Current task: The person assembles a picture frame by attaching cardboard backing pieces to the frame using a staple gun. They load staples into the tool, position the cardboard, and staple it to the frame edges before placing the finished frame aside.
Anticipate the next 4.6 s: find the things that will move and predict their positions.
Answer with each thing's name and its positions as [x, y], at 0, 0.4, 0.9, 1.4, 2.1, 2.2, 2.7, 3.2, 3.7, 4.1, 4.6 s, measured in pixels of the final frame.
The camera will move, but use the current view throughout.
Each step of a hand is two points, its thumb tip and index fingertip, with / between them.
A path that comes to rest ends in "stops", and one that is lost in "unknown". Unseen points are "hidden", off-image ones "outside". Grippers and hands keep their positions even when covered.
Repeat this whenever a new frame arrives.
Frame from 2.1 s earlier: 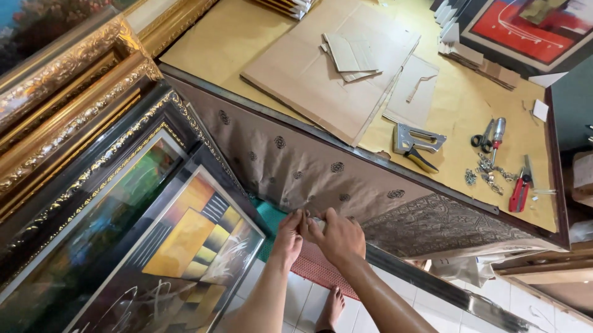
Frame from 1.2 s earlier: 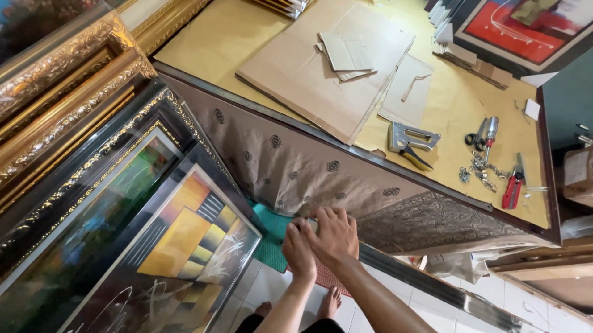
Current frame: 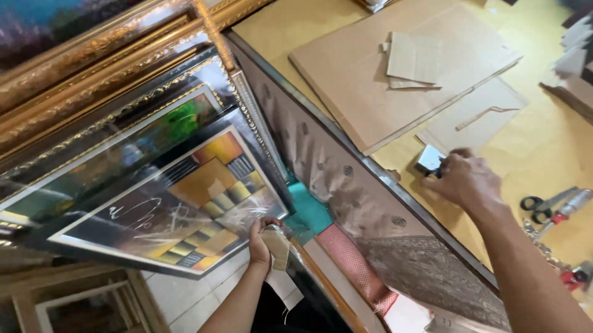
metal staple gun: [437, 165] [330, 207] [292, 246] [295, 236] [289, 235] [290, 236] [337, 192] [447, 164] [449, 171] stops
black-framed abstract picture with cardboard corners: [322, 296] [317, 285] [308, 291] [307, 287] [309, 287] [310, 288] [327, 273] [377, 286] [412, 313] [380, 318] [356, 308]
folded cardboard corner piece: [276, 247] [268, 253] [259, 261] [263, 258] [263, 257] [264, 259] [286, 236] [323, 207] [337, 200] [322, 213] [313, 216]
left hand: [257, 218]/[277, 223] [249, 225]/[272, 229] [242, 231]/[265, 236] [243, 229]/[266, 233] [243, 228]/[258, 224] [243, 228]/[258, 222] [260, 209]/[284, 213] [335, 220]/[314, 185] [334, 211]/[344, 177] [330, 223]/[337, 206] [320, 205]/[322, 192]
right hand: [422, 184]/[446, 166] [329, 200]/[327, 204] [282, 216]/[297, 236] [292, 224]/[293, 227] [278, 215]/[287, 230] [276, 214]/[287, 234] [342, 199]/[340, 190] [429, 182]/[455, 163] [347, 238]/[369, 215] [329, 244]/[354, 223] [423, 326]/[441, 329]

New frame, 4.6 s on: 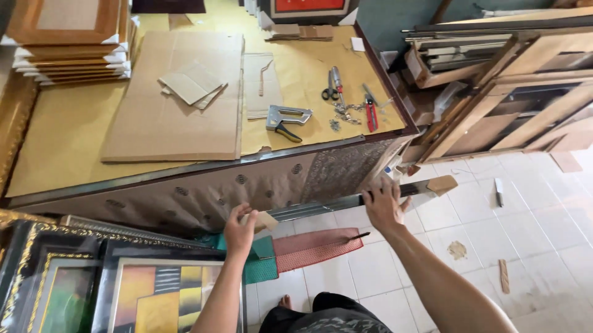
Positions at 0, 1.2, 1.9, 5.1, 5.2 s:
black-framed abstract picture with cardboard corners: [338, 227] [450, 174] [510, 125] hidden hidden
folded cardboard corner piece: [262, 221] [401, 151] [467, 96] hidden hidden
left hand: [257, 209]/[249, 204] [403, 134]/[398, 144] [470, 85]/[461, 91] unknown
right hand: [364, 192]/[370, 184] [572, 125]/[558, 125] outside [286, 214]/[283, 219] [253, 242]/[249, 243]

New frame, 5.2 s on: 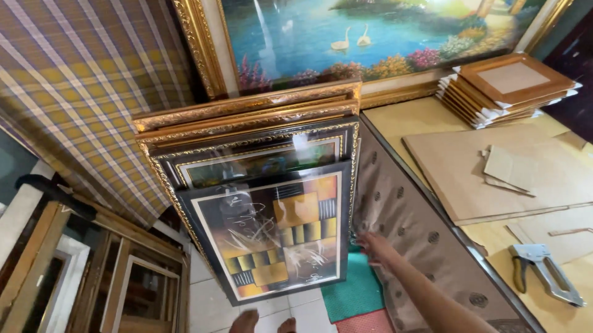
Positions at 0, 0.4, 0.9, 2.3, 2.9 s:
black-framed yellow and brown abstract picture: [271, 234] [265, 225] [272, 230] outside [458, 294]
left hand: [254, 298]/[254, 297] [245, 187]/[240, 174] [251, 208]/[245, 192] [428, 300]/[427, 282] [489, 233]/[494, 234]
right hand: [362, 236]/[359, 238] [295, 189]/[298, 181] [297, 199]/[296, 188] outside [525, 309]/[526, 309]

